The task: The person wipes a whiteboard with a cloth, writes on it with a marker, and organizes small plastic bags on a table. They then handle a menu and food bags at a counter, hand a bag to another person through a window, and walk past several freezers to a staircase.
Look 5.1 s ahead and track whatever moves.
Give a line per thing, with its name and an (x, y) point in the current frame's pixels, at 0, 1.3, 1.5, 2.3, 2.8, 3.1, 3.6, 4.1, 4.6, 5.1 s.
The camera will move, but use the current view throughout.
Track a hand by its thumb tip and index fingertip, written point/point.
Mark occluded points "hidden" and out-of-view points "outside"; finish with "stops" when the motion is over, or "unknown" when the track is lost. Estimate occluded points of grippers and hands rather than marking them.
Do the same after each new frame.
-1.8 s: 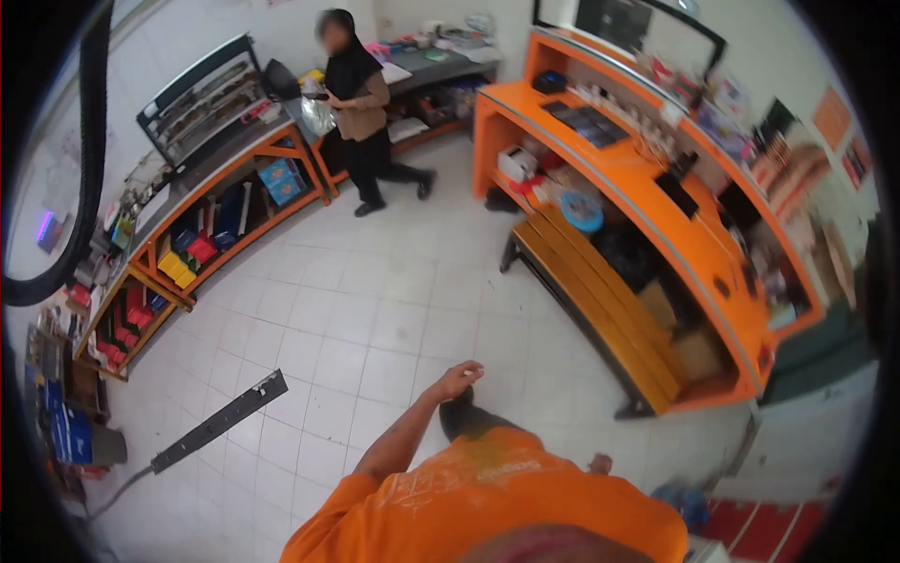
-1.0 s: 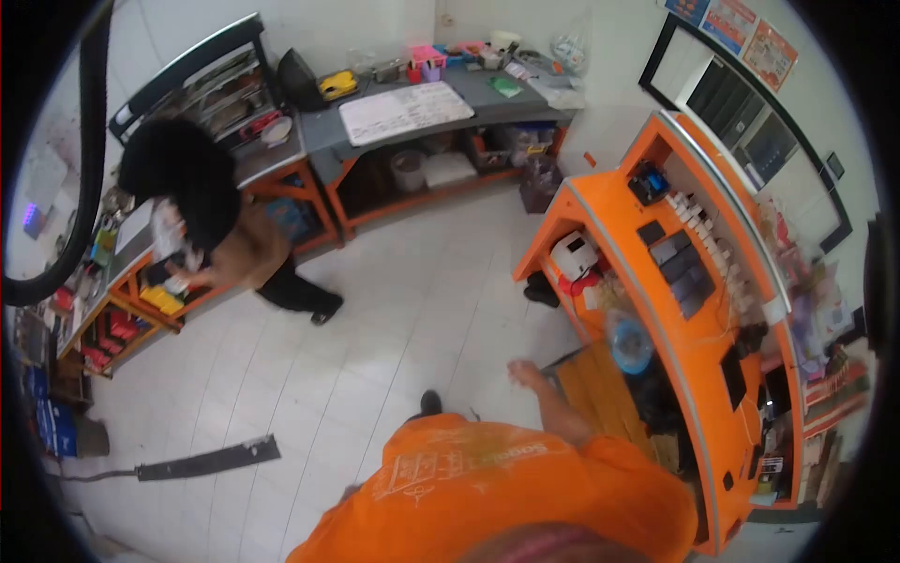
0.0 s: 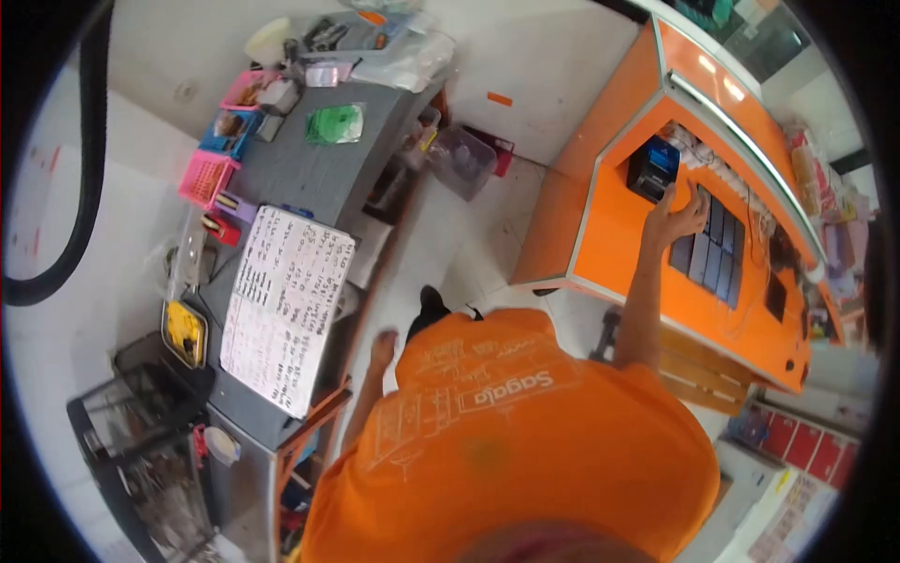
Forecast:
whiteboard with handwriting: (287, 308) (287, 308) (287, 308) (287, 308) (287, 308) (287, 308) (277, 300) (290, 284) stops
left hand: (398, 335)/(394, 328) outside outside outside (294, 69)/(281, 55) (212, 170)/(207, 161) (269, 397)/(270, 409) (279, 236)/(295, 229) (464, 237)/(476, 243) (603, 200)/(601, 200)
right hand: (669, 181)/(687, 179) (655, 84)/(679, 88) (655, 86)/(679, 89) (632, 82)/(655, 89) (615, 210)/(630, 221) (578, 178)/(595, 187) (340, 231)/(360, 230) (452, 235)/(459, 236) (582, 308)/(582, 300) (787, 310)/(786, 307)

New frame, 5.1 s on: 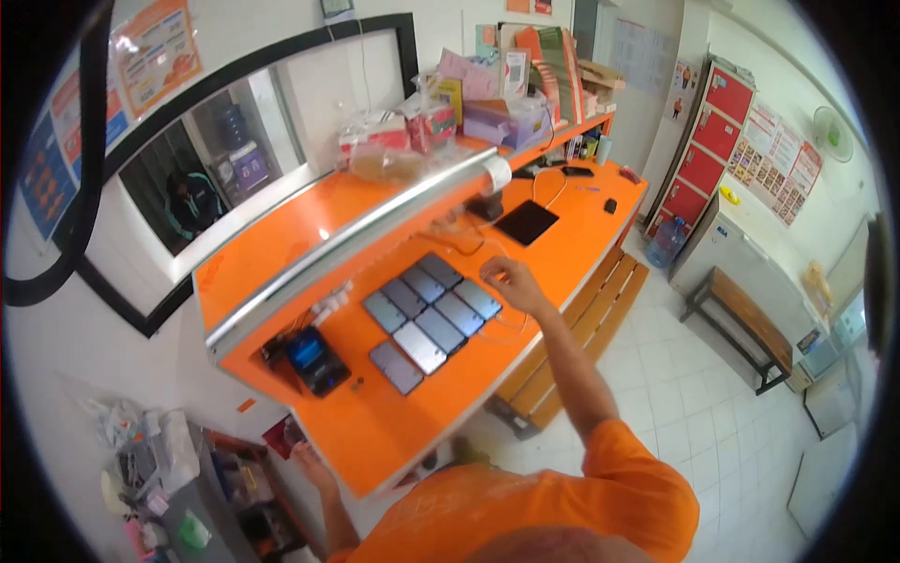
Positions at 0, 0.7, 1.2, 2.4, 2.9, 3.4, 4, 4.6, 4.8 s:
white tissue cloth: hidden hidden hidden (473, 12) (549, 152) (598, 286) (577, 313) (603, 208) (575, 156)
clear acrylic QR code stand: hidden (524, 128) (524, 128) (524, 128) (536, 197) (561, 279) (559, 276) (501, 121) (524, 108)
left hand: (300, 449)/(304, 444) (320, 426)/(318, 426) (356, 447)/(357, 447) (384, 506)/(388, 499) (381, 479)/(386, 475) (422, 371)/(423, 373) (551, 290)/(553, 288) (518, 154)/(514, 150) (532, 154)/(528, 150)
right hand: (487, 276)/(485, 274) (490, 48)/(492, 49) (487, 69)/(484, 59) (488, 1)/outside (554, 144)/(546, 145) (604, 264)/(603, 267) (564, 295)/(560, 295) (608, 186)/(590, 189) (592, 137)/(570, 130)

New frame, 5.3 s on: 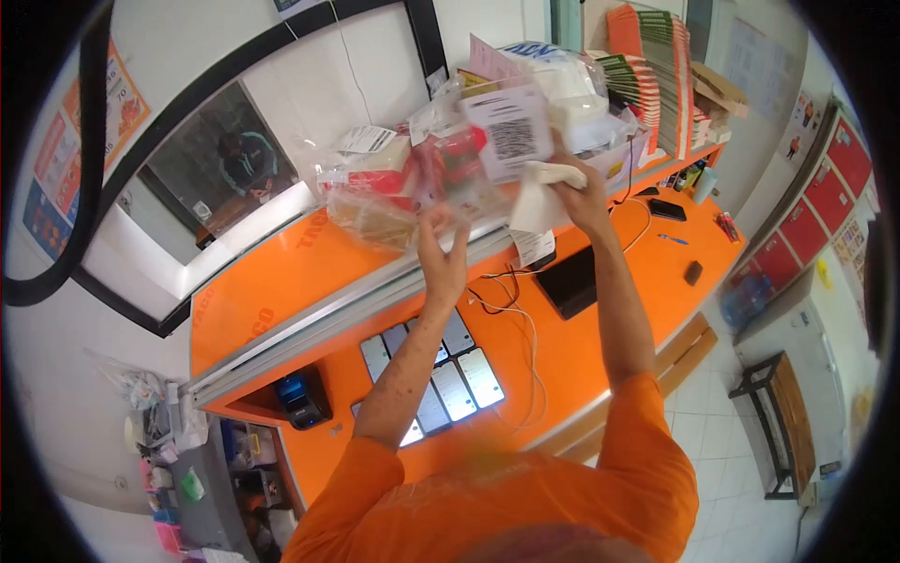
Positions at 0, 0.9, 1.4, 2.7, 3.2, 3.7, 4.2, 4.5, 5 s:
white tissue cloth: (540, 194) (476, 271) (311, 546) outside outside outside outside outside outside
clear acrylic QR code stand: (506, 144) (451, 152) hidden hidden hidden hidden hidden hidden hidden
left hand: (471, 225)/(443, 199) (460, 264)/(452, 237) (319, 553)/(307, 546) outside outside stops
right hand: (550, 178)/(547, 166) (467, 263)/(488, 221) (310, 546)/(302, 533) outside outside outside outside outside outside

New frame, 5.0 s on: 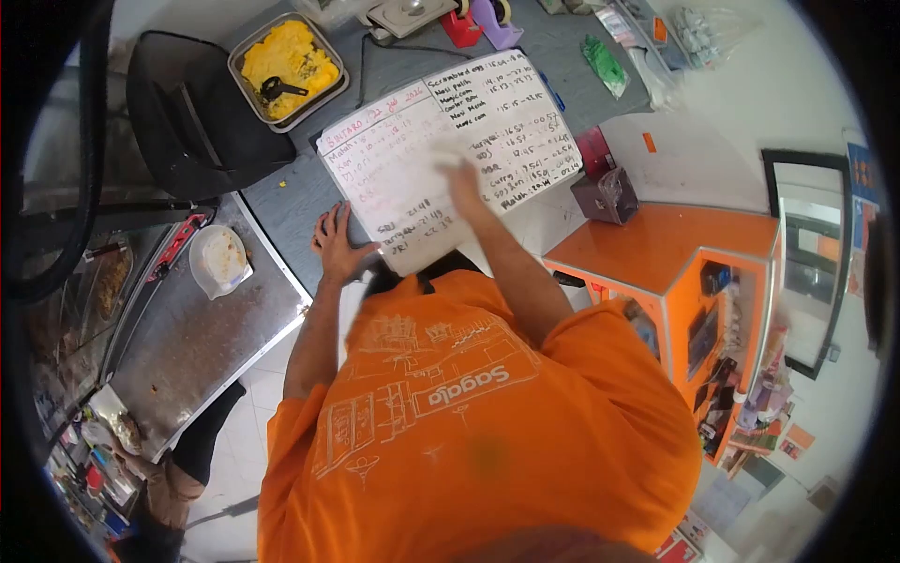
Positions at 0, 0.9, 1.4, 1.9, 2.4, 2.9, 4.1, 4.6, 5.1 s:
white tissue cloth: (446, 160) (454, 128) (413, 185) (387, 188) (377, 160) (334, 160) (393, 129) (359, 146) (393, 147)
right hand: (438, 165)/(437, 155) (444, 145)/(440, 131) (420, 197)/(403, 189) (393, 203)/(377, 193) (383, 178)/(367, 172) (346, 173)/(331, 165) (385, 142)/(382, 137) (356, 158)/(350, 151) (397, 159)/(381, 150)

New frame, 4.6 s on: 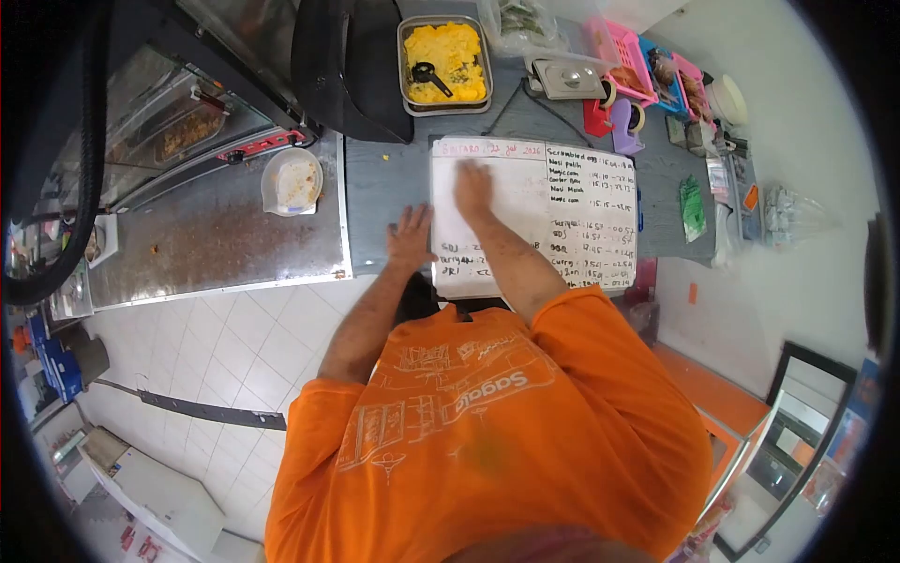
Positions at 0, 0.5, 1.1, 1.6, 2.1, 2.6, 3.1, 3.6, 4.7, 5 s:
white tissue cloth: (468, 167) (494, 185) (505, 188) (463, 181) (545, 179) (542, 232) (479, 222) (474, 217) (629, 165) (612, 162)
right hand: (461, 175)/(458, 167) (492, 197)/(484, 181) (495, 197)/(489, 185) (461, 196)/(454, 186) (547, 190)/(535, 176) (548, 227)/(536, 217) (484, 227)/(474, 216) (486, 218)/(478, 210) (626, 175)/(627, 163) (611, 175)/(609, 158)

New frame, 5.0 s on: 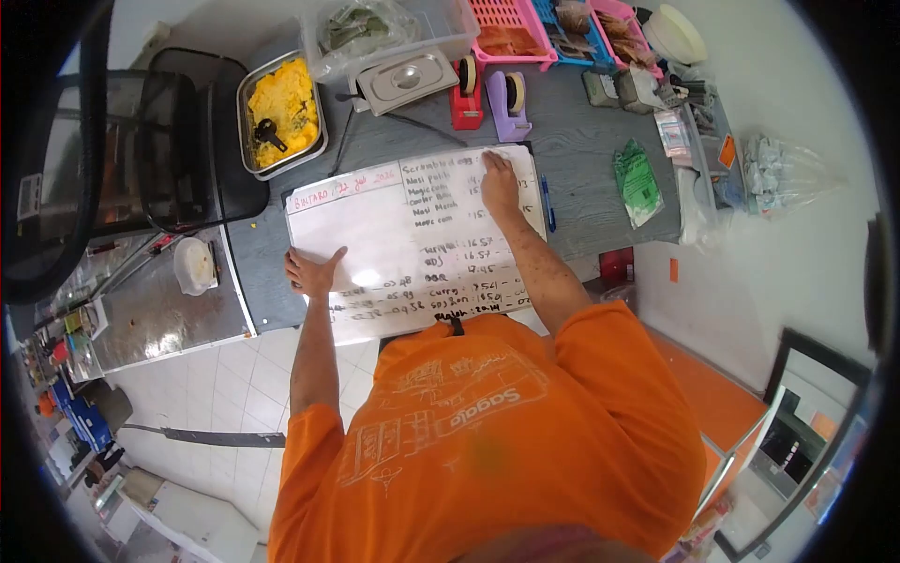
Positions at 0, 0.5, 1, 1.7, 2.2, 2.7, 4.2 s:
white tissue cloth: (492, 158) (492, 187) (477, 179) (483, 215) (490, 203) (528, 192) (504, 201)
right hand: (493, 173)/(487, 154) (497, 204)/(482, 187) (486, 196)/(474, 176) (498, 230)/(481, 213) (498, 216)/(485, 200) (532, 205)/(517, 187) (512, 208)/(498, 192)

